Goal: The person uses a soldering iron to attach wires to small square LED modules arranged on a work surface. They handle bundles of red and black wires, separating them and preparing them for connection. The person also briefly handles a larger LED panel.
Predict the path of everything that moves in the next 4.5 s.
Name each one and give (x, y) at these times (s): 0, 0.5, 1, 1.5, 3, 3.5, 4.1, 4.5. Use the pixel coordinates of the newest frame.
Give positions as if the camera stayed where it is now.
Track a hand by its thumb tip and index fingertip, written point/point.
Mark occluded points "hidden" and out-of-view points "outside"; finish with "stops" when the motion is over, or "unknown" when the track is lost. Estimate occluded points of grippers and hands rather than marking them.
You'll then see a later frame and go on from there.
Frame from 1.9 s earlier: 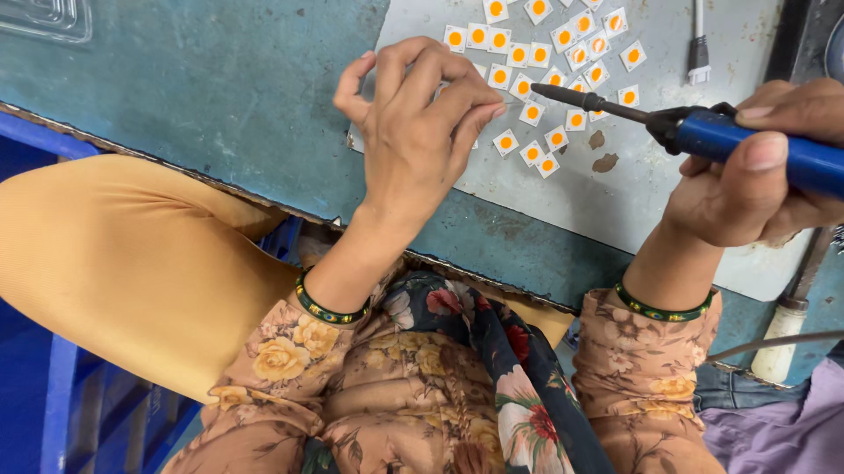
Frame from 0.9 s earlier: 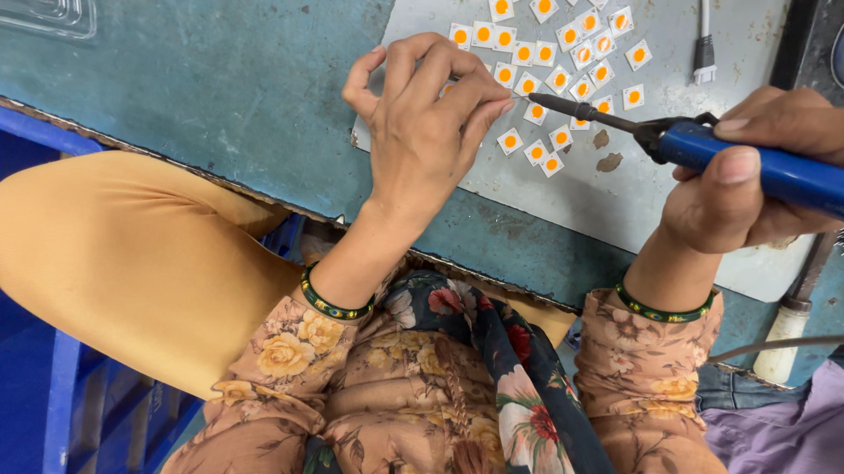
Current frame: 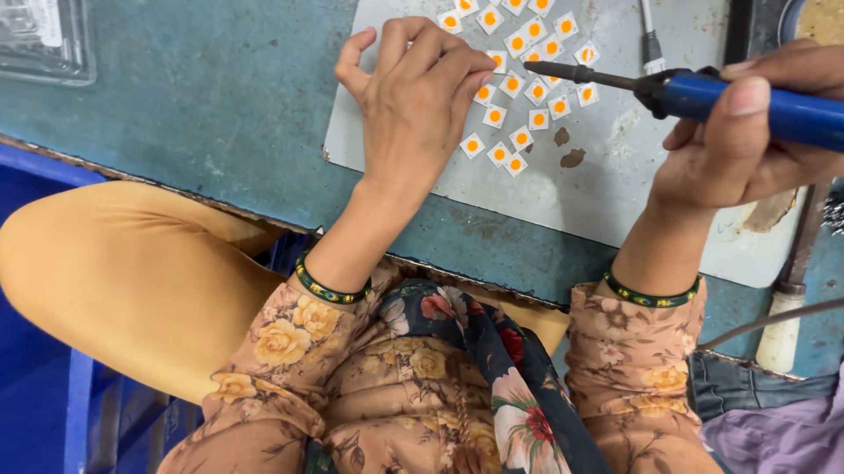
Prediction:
blue soldering iron: (699, 97) (679, 96) (670, 101) (697, 103) (688, 106) (679, 108) (708, 106) (681, 83)
thin solder wire: (501, 72) (500, 68) (497, 67) (499, 67) (505, 87) (505, 87) (496, 75) (490, 47)
left hand: (491, 73)/(483, 66) (486, 66)/(481, 64) (481, 69)/(478, 64) (481, 70)/(479, 65) (487, 95)/(482, 86) (488, 94)/(483, 85) (480, 79)/(475, 76) (471, 50)/(466, 50)
right hand: (754, 85)/(752, 74) (729, 82)/(735, 65) (714, 91)/(720, 76) (749, 101)/(742, 81) (735, 101)/(727, 83) (721, 101)/(720, 82) (766, 107)/(757, 86) (729, 87)/(730, 64)

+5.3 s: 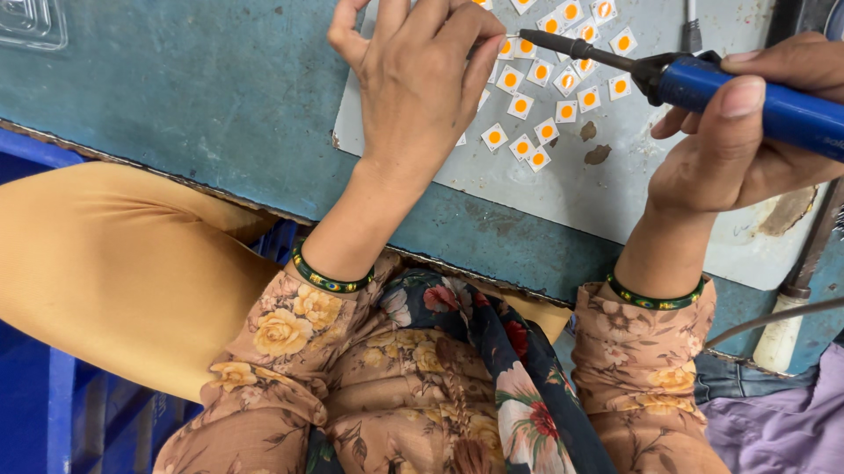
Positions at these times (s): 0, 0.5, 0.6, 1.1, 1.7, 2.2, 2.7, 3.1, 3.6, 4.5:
blue soldering iron: (696, 84) (702, 87) (712, 86) (725, 94) (712, 95) (706, 95) (729, 100) (776, 85) (781, 94) (730, 63)
thin solder wire: (512, 36) (510, 31) (508, 30) (525, 56) (523, 56) (520, 57) (520, 52) hidden hidden hidden
left hand: (492, 38)/(488, 37) (489, 34)/(485, 33) (488, 33)/(484, 32) (509, 63)/(502, 58) (503, 62)/(500, 61) (502, 65)/(498, 61) (501, 60)/(498, 59) (495, 59)/(495, 53) (443, 18)/(434, 13) (433, 16)/(426, 14)
right hand: (740, 86)/(743, 62) (753, 92)/(751, 68) (768, 97)/(763, 65) (789, 96)/(777, 74) (770, 93)/(760, 69) (758, 90)/(750, 69) (794, 104)/(776, 83) outside/(788, 107) outside/(821, 87) (783, 70)/(783, 50)

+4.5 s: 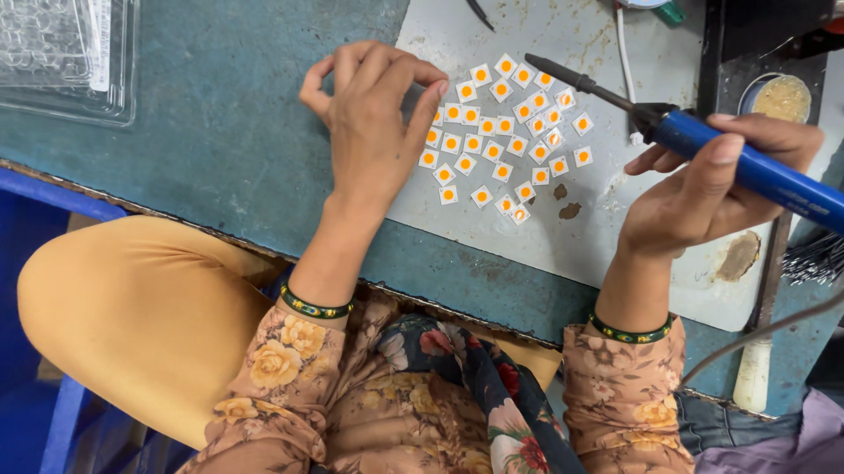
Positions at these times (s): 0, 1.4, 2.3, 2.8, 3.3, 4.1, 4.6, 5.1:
blue soldering iron: (688, 136) (649, 117) (642, 117) (654, 124) (632, 126) (620, 128) (627, 125) (613, 125)
thin solder wire: hidden (508, 48) (509, 51) (502, 47) (497, 64) (495, 64) (484, 66) (484, 69)
left hand: (445, 85)/(438, 83) (497, 32)/(494, 36) (497, 31)/(496, 37) (481, 31)/(483, 28) (489, 47)/(484, 47) (483, 49)/(479, 48) (473, 53)/(467, 48) (471, 58)/(468, 53)
right hand: (728, 145)/(731, 126) (683, 119)/(695, 114) (673, 117)/(687, 112) (686, 128)/(700, 120) (659, 130)/(679, 121) (641, 136)/(666, 123) (655, 132)/(675, 121) (638, 136)/(662, 120)

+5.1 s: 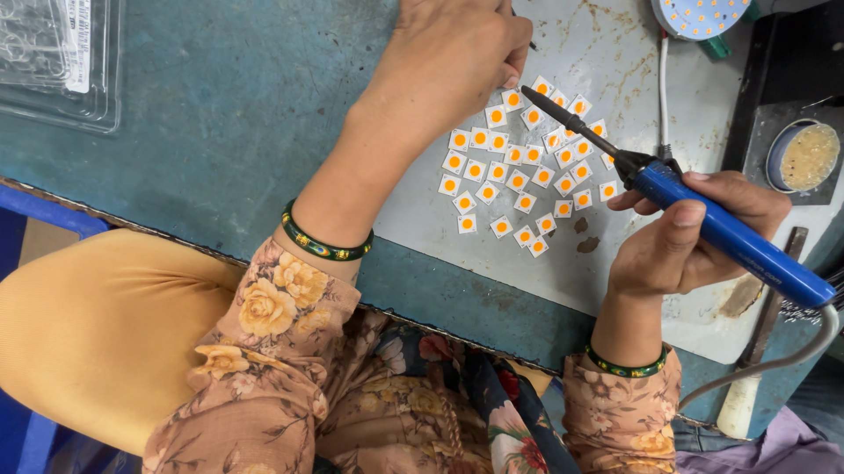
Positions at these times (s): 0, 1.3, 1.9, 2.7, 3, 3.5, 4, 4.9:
blue soldering iron: (659, 184) (662, 187) (652, 186) (674, 189) (682, 186) (673, 182) (666, 186) (661, 185)
left hand: (504, 74)/(502, 69) (504, 95)/(497, 85) (500, 91)/(495, 84) (494, 71)/(488, 63) (495, 81)/(488, 74) (499, 95)/(493, 86) (485, 78)/(483, 73) (491, 81)/(487, 78)
right hand: (690, 209)/(710, 183) (698, 207)/(711, 183) (686, 207)/(703, 183) (714, 210)/(725, 185) (728, 203)/(732, 182) (713, 199)/(721, 175) (706, 198)/(713, 178) (699, 199)/(709, 178)

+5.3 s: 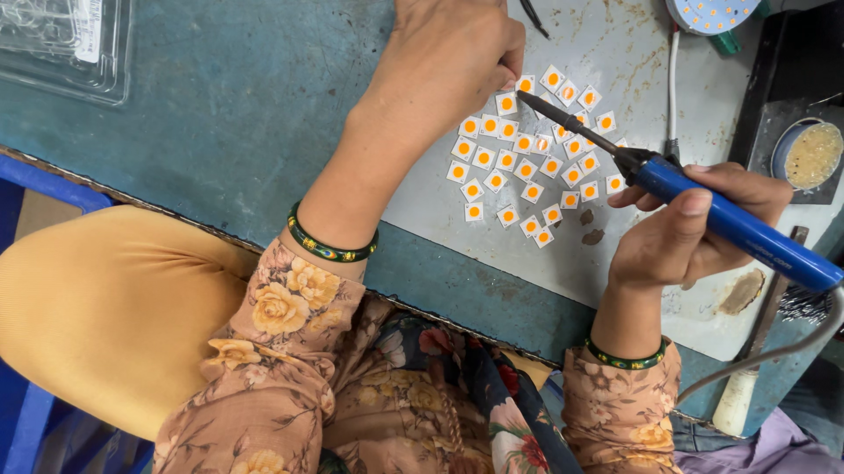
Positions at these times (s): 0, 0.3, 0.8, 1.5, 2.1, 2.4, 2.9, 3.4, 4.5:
blue soldering iron: (662, 180) (677, 182) (701, 179) (677, 169) (678, 166) (672, 173) (698, 169) (668, 172) (681, 186)
thin solder wire: (516, 88) (515, 79) (504, 73) stops
left hand: (502, 73)/(501, 71) (505, 65)/(503, 58) (497, 57)/(492, 51) (493, 59)/(491, 54) (493, 57)/(488, 54) (491, 57)/(487, 53) (489, 53)/(490, 50) (495, 53)/(493, 51) (492, 55)/(496, 56)
right hand: (702, 194)/(708, 177) (724, 199)/(724, 178) (753, 193)/(746, 175) (728, 177)/(717, 164) (724, 180)/(711, 169) (709, 189)/(714, 169) (736, 189)/(744, 168) (696, 196)/(734, 164) (707, 211)/(749, 179)

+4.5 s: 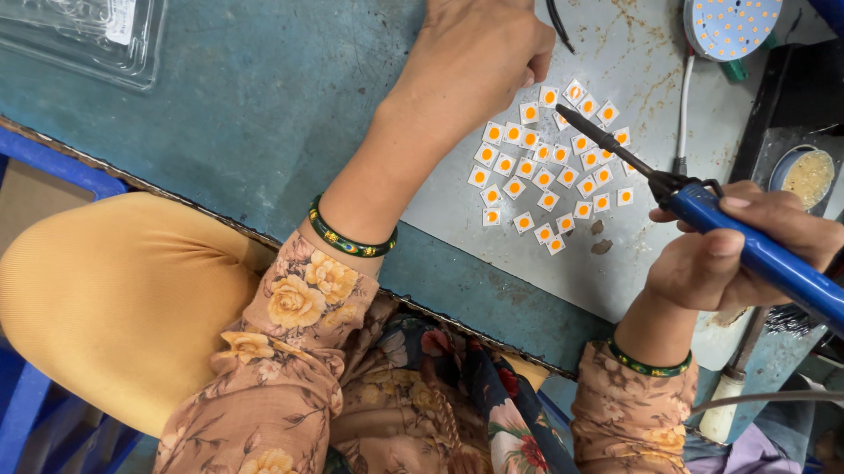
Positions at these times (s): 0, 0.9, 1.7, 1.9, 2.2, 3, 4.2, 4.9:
blue soldering iron: (699, 207) (653, 215) (739, 213) (733, 208) (699, 190) (723, 203) outside outside
thin solder wire: (530, 87) (533, 84) (534, 77) (534, 81) (534, 87) (533, 88) (559, 57) hidden
left hand: (522, 70)/(526, 71) (529, 68)/(525, 55) (526, 65)/(528, 53) (528, 71)/(527, 63) (529, 72)/(532, 77) (528, 70)/(531, 77) (555, 56)/(551, 49) (553, 23)/(555, 6)
right hand: (727, 232)/(761, 205) (676, 241)/(706, 213) (783, 233)/(799, 211) (776, 229)/(797, 207) (741, 215)/(757, 192) (779, 224)/(780, 201) outside outside

